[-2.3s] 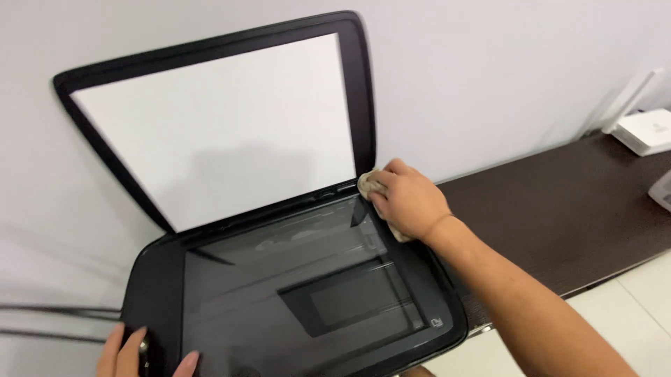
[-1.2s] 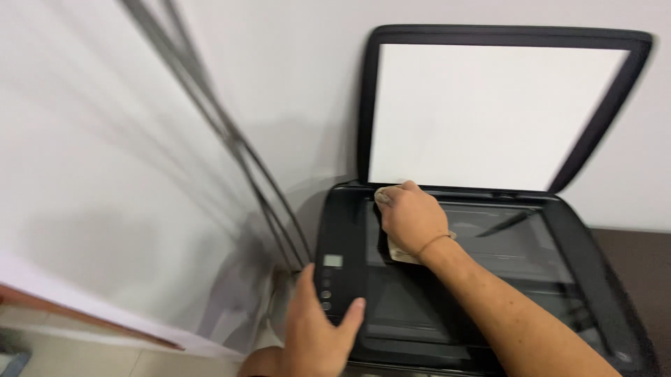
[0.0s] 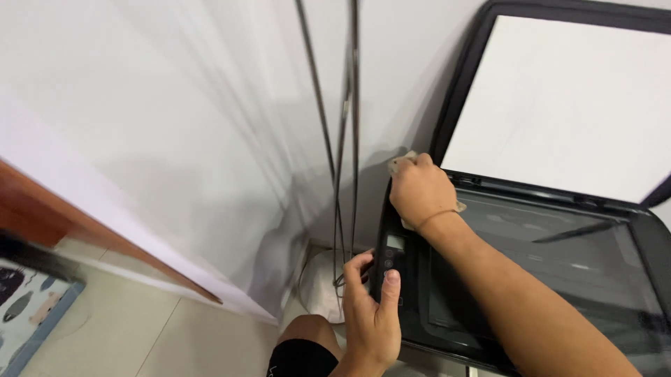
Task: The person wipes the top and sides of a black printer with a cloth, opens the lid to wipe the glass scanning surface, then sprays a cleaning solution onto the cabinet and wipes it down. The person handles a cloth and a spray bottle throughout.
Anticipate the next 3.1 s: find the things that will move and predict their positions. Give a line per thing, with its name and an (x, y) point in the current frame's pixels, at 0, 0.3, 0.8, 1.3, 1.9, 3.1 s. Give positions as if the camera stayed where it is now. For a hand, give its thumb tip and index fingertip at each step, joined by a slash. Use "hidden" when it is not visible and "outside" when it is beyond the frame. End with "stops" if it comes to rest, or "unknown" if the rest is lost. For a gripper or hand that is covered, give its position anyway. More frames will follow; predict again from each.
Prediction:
beige cleaning cloth: (403, 168) (376, 232) (462, 319) (504, 346) (370, 232) (499, 359)
left hand: (389, 273)/(376, 256) (362, 284)/(362, 257) (363, 275)/(375, 256) (347, 350)/(357, 353) (370, 244)/(374, 226) outside/(441, 355)
right hand: (401, 174)/(402, 177) (374, 256)/(372, 261) (455, 359)/(441, 332) outside/(480, 361) (475, 316)/(491, 294) outside/(494, 372)

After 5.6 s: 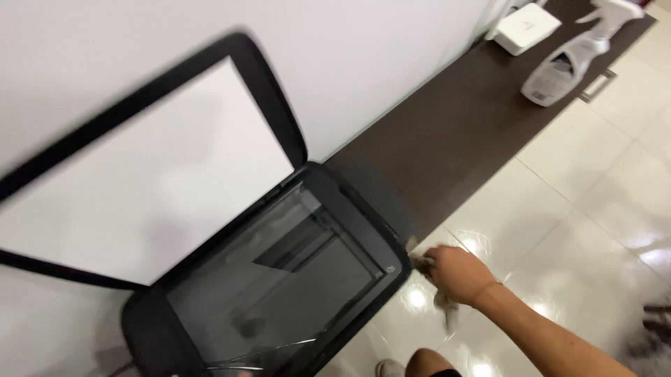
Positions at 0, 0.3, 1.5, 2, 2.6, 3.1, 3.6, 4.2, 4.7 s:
beige cleaning cloth: (438, 288) (481, 327) hidden hidden hidden outside outside outside outside
white spray bottle: (568, 63) (568, 63) (568, 63) (568, 63) (568, 63) (568, 63) (568, 63) (609, 78) outside
right hand: (427, 265)/(427, 260) (512, 296)/(480, 291) unknown

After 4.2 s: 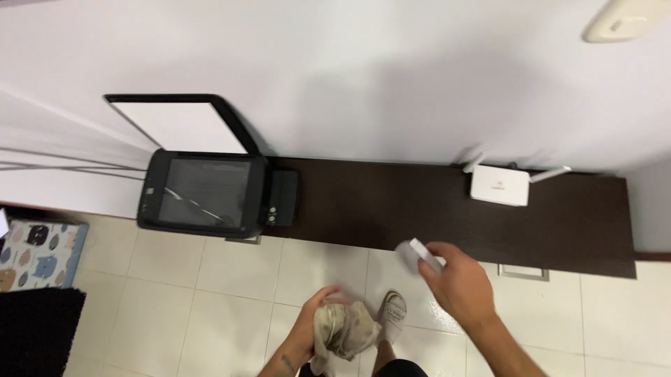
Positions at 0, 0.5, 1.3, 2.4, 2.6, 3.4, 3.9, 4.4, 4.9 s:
beige cleaning cloth: (344, 330) (290, 350) (225, 341) (229, 340) (240, 331) (342, 314) (410, 302) (418, 288) (437, 354)
white spray bottle: (417, 257) (339, 307) (333, 309) (362, 284) (386, 281) (517, 309) (601, 285) (586, 307) outside
left hand: (331, 303)/(341, 289) (292, 310)/(306, 293) (236, 323)/(250, 311) (240, 318)/(256, 312) (253, 313)/(267, 304) unknown
right hand: (422, 260)/(427, 252) (299, 300)/(306, 263) (311, 277)/(314, 268) (350, 247)/(353, 242) (374, 251)/(378, 242) (518, 270)/(522, 269) (610, 251)/(611, 250) (600, 284)/(610, 273) outside

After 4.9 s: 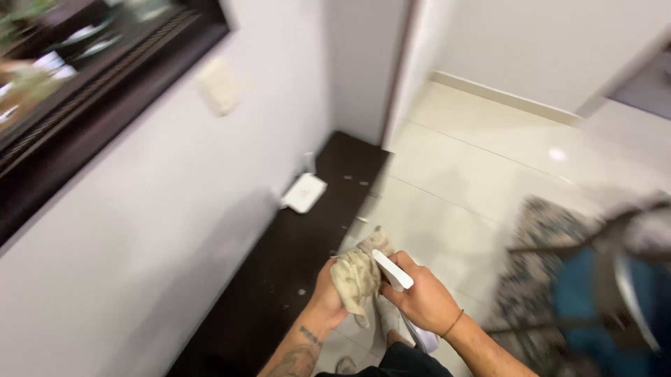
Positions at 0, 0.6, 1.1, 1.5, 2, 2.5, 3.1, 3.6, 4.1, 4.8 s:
beige cleaning cloth: (359, 276) (501, 365) outside outside outside (492, 323) (326, 310) (289, 277) (242, 298) (230, 335)
white spray bottle: (407, 304) outside outside outside outside hidden hidden hidden hidden hidden
left hand: (337, 290)/(344, 283) (504, 370)/(513, 371) outside outside (609, 374)/(624, 375) (420, 333)/(439, 313) (297, 357)/(293, 353) outside outside/(288, 374) (263, 370)/(263, 368)
right hand: (382, 288)/(387, 276) outside outside outside outside (522, 312)/(510, 300) (326, 312)/(328, 306) (296, 304)/(293, 281) (252, 323)/(246, 319) (243, 353)/(228, 346)

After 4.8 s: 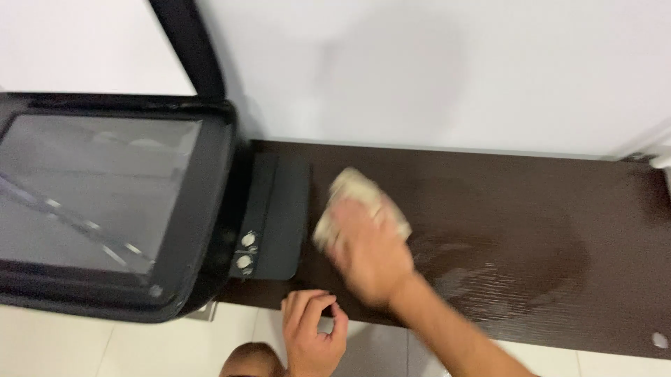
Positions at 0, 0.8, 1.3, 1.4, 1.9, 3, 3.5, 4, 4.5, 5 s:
beige cleaning cloth: (356, 204) (332, 284) (247, 306) (232, 308) (402, 257) (612, 172) (540, 167) (442, 250) outside outside
left hand: (329, 304)/(331, 303) (240, 308)/(232, 316) (209, 351)/(208, 349) (203, 359)/(204, 360) (253, 350)/(252, 346) (344, 288)/(332, 302) (330, 279)/(320, 280) (332, 276)/(322, 274) (337, 278)/(327, 281) (342, 285)/(330, 285)
right hand: (339, 246)/(337, 211) (337, 313)/(321, 296) (228, 345)/(213, 322) (205, 346)/(196, 315) (397, 301)/(393, 266) (566, 192)/(562, 173) (510, 181)/(498, 181) (436, 284)/(429, 247) (614, 301)/(638, 280) (646, 290)/(647, 270)

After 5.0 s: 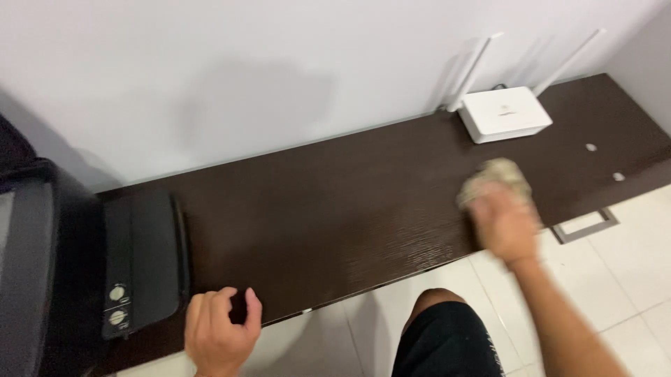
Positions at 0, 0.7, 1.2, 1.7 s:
beige cleaning cloth: (497, 186) (417, 210) (233, 177) (359, 205)
left hand: (245, 291)/(234, 295) (235, 320)/(228, 320) (239, 326)/(228, 317) (250, 319)/(221, 304)
right hand: (469, 200)/(468, 186) (408, 249)/(394, 223) (213, 215)/(209, 189) (346, 220)/(340, 196)

